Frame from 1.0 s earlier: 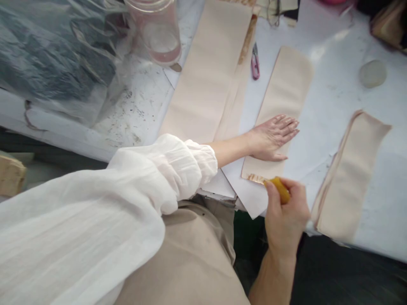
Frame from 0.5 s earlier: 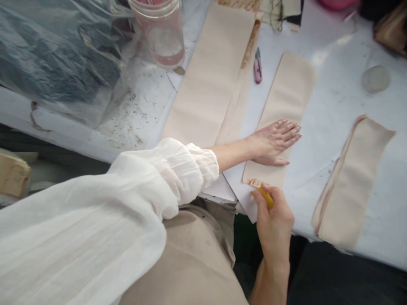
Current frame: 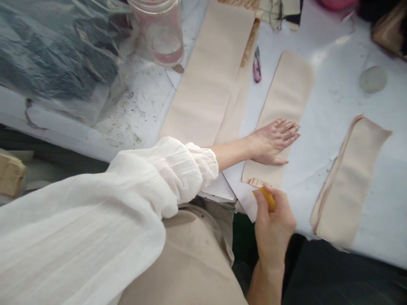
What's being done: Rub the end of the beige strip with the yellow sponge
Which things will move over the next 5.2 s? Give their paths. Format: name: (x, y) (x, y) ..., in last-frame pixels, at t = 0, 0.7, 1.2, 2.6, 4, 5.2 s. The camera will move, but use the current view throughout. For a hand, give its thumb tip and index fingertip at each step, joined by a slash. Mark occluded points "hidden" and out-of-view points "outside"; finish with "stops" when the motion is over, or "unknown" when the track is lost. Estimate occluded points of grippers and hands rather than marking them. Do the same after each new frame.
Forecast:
yellow sponge: (268, 199) (259, 178) (260, 183) (259, 176) (260, 179) (254, 188)
right hand: (264, 189)/(264, 185) (259, 176)/(256, 172) (257, 177)/(255, 173) (258, 176)/(258, 171) (260, 178)/(260, 173) (252, 186)/(249, 183)

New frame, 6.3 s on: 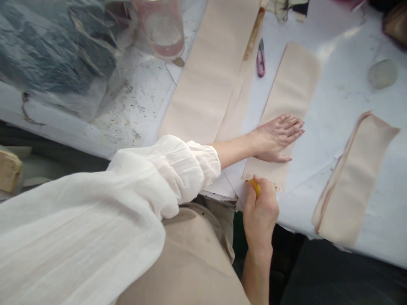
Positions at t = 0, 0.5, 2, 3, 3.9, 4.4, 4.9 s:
yellow sponge: (255, 186) (257, 188) (260, 191) (261, 189) (265, 181) (267, 180) (266, 177)
right hand: (253, 184)/(251, 180) (255, 185)/(253, 180) (258, 187)/(256, 183) (261, 188)/(256, 184) (263, 175)/(261, 172) (264, 173)/(261, 170) (266, 175)/(264, 171)

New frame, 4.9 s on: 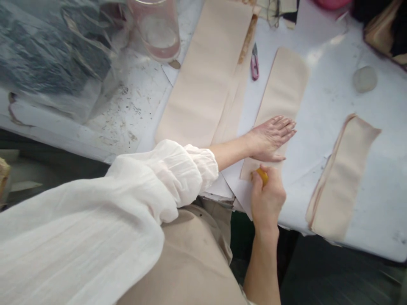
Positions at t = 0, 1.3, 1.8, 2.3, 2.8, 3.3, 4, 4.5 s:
yellow sponge: (262, 175) (265, 197) (257, 190) (258, 185) (255, 184) (262, 185) (275, 185) (264, 177)
right hand: (263, 173)/(260, 170) (261, 190)/(260, 185) (257, 188)/(253, 183) (257, 184)/(253, 180) (256, 183)/(250, 179) (257, 183)/(253, 178) (265, 180)/(267, 175) (263, 177)/(261, 173)

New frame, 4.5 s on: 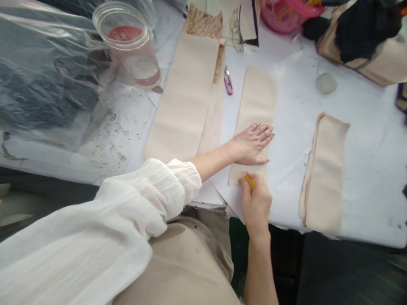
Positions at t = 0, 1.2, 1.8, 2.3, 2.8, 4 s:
yellow sponge: (250, 181) (244, 176) (255, 187) (254, 185) (245, 172) (251, 181)
left hand: (267, 161)/(274, 135) (267, 145)/(264, 134) (259, 153)/(262, 131) (260, 153)/(263, 131) (260, 154)/(264, 131) (260, 157)/(265, 133)
right hand: (249, 181)/(248, 178) (242, 174)/(242, 171) (247, 182)/(249, 181) (246, 181)/(246, 180) (243, 174)/(241, 174) (243, 180)/(243, 180)

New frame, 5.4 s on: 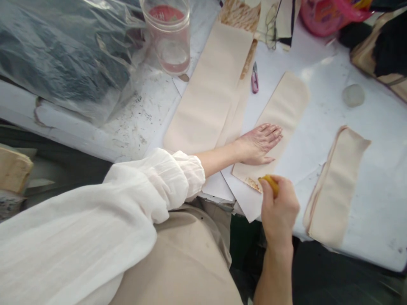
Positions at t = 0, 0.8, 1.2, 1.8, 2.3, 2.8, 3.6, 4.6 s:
yellow sponge: (271, 184) (260, 201) (255, 199) (278, 192) (278, 201) (269, 220) (275, 236) (292, 268)
beige strip with patterned end: (272, 128) (270, 128) (271, 127) (274, 126) (273, 130) (271, 137) (271, 140) (271, 140)
left hand: (272, 161)/(280, 137) (272, 160)/(279, 137) (272, 160)/(279, 136) (271, 158)/(280, 135) (272, 162)/(280, 138) (271, 163)/(278, 140) (279, 237)/(278, 231) (258, 253)/(251, 250)
right hand: (263, 182)/(262, 180) (258, 195)/(257, 195) (253, 194)/(251, 193) (268, 188)/(269, 186) (269, 194)/(270, 193) (266, 211)/(264, 211) (287, 235)/(269, 228) (311, 276)/(298, 265)

